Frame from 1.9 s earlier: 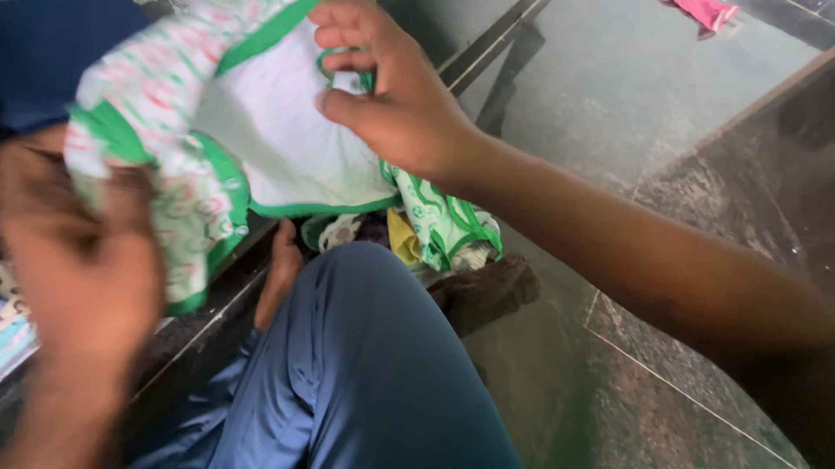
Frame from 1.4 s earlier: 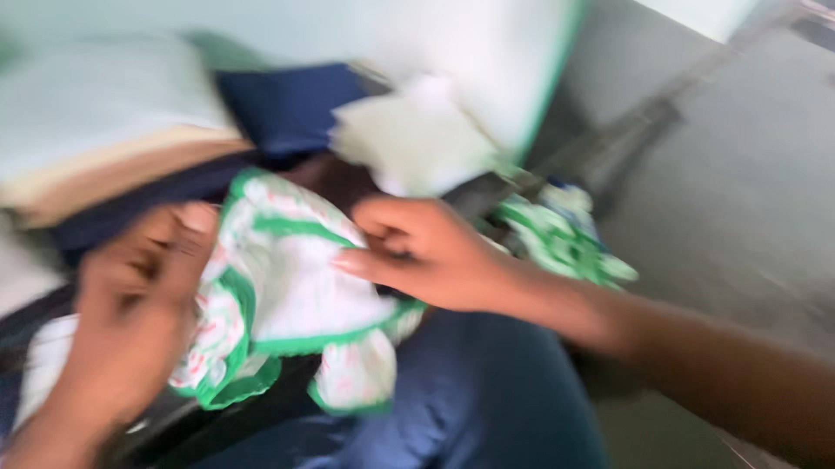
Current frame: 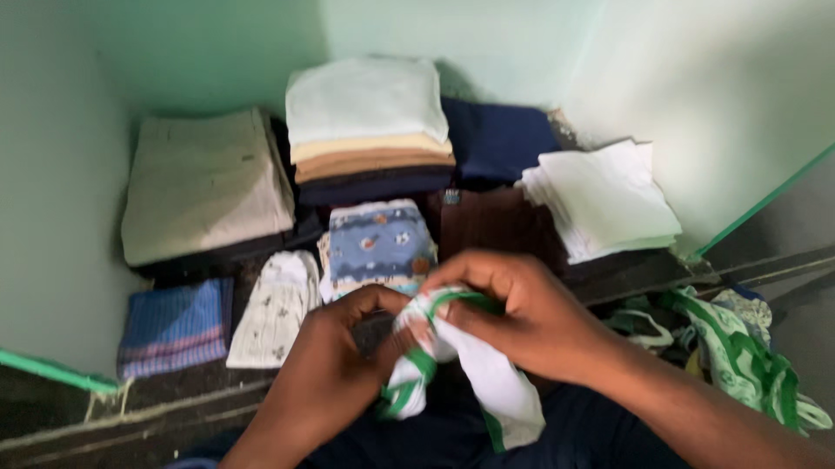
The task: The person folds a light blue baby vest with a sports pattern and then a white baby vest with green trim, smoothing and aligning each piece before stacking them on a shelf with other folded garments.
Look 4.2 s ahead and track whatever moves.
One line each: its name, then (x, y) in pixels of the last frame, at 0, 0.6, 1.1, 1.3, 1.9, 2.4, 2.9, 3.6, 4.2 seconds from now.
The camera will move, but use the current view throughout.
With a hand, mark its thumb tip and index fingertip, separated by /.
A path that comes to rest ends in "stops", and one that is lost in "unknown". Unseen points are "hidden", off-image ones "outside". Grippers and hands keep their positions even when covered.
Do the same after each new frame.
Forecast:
white baby vest with green trim: (459, 358) (422, 351) (400, 279) (396, 274) (393, 272) (402, 289) (409, 286) (384, 288) (391, 287)
left hand: (417, 339)/(405, 305) (278, 308)/(287, 299) (344, 332)/(314, 314) (363, 349)/(323, 328) (298, 321)/(296, 317) (347, 317)/(342, 324) (325, 308)/(320, 309) (398, 348)/(379, 332) (400, 347)/(391, 346)
right hand: (444, 313)/(428, 293) (524, 302)/(520, 286) (515, 274)/(522, 255) (505, 262)/(515, 239) (522, 239)/(525, 231) (520, 255)/(526, 253) (570, 248)/(582, 235) (449, 317)/(451, 311) (450, 334)/(451, 327)

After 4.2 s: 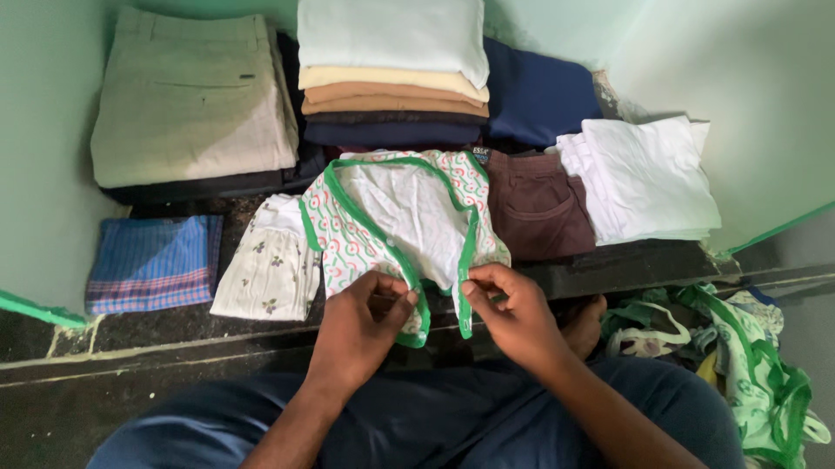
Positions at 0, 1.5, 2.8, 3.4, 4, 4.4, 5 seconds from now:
left hand: (410, 300)/(399, 297) (429, 330)/(415, 314) (435, 317)/(419, 309) (438, 320)/(425, 315) (437, 313)/(428, 311) stops
right hand: (465, 290)/(465, 282) (458, 313)/(460, 297) (456, 310)/(456, 298) (449, 316)/(449, 305) stops

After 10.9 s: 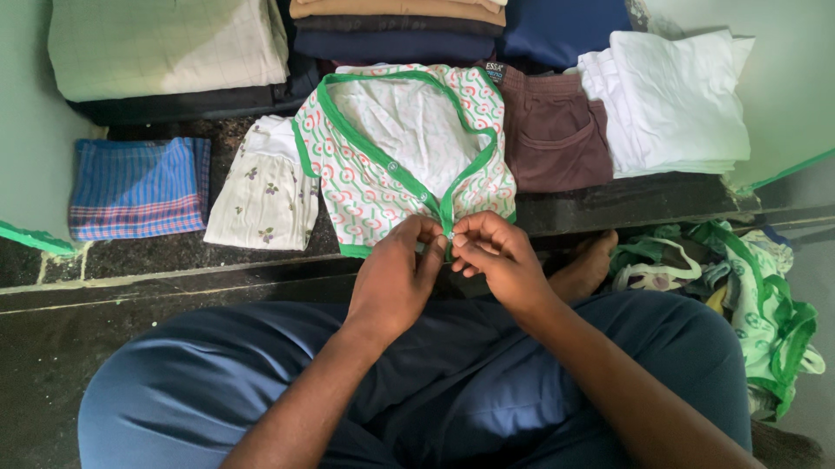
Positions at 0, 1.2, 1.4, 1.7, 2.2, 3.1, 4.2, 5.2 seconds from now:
white baby vest with green trim: (406, 156) (407, 171) (402, 174) (404, 170) (397, 167) stops
left hand: (444, 241)/(435, 232) (412, 292)/(401, 262) (415, 235)/(399, 238) (415, 226)/(399, 219) (410, 223)/(401, 221) (421, 227)/(408, 221) (426, 229)/(415, 221) (427, 225)/(417, 219)
right hand: (460, 241)/(455, 235) (492, 259)/(489, 243) (486, 241)/(479, 228) (438, 224)/(463, 232) (439, 225)/(448, 216) (449, 221)/(450, 212) (438, 231)/(442, 215) (440, 226)/(441, 218)

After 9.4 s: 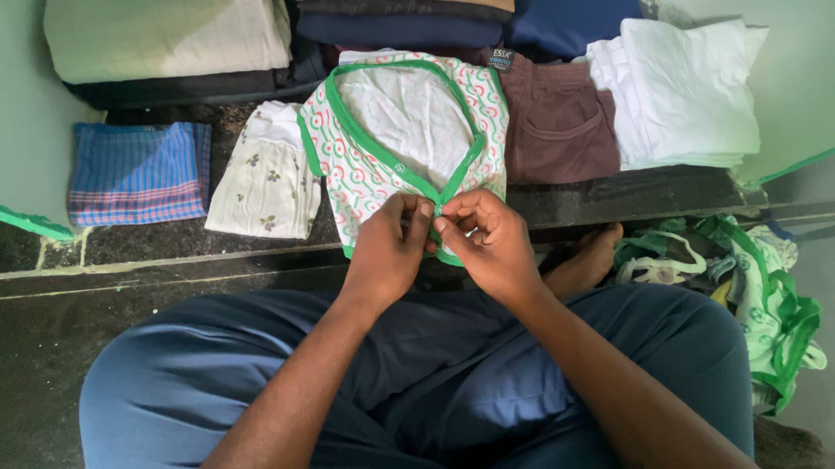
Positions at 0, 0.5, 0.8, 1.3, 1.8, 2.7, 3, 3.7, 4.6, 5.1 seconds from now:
white baby vest with green trim: (407, 151) (407, 151) (407, 152) (407, 152) (408, 153) (403, 162) (410, 158) (404, 172) (405, 164) (401, 155)
left hand: (429, 210)/(427, 210) (432, 213)/(429, 213) (432, 213)/(427, 215) (434, 212)/(431, 214) (432, 218)/(426, 217) (425, 221)/(416, 219) (401, 197)/(394, 193) (399, 172)/(388, 192) (410, 197)/(399, 192) (422, 198)/(414, 176)
right hand: (441, 228)/(446, 215) (444, 230)/(445, 216) (442, 229)/(443, 217) (441, 226)/(448, 215) (444, 225)/(450, 219) (443, 227)/(444, 224) (480, 198)/(470, 199) (469, 172)/(478, 171) (467, 183)/(468, 168) (436, 200)/(434, 183)

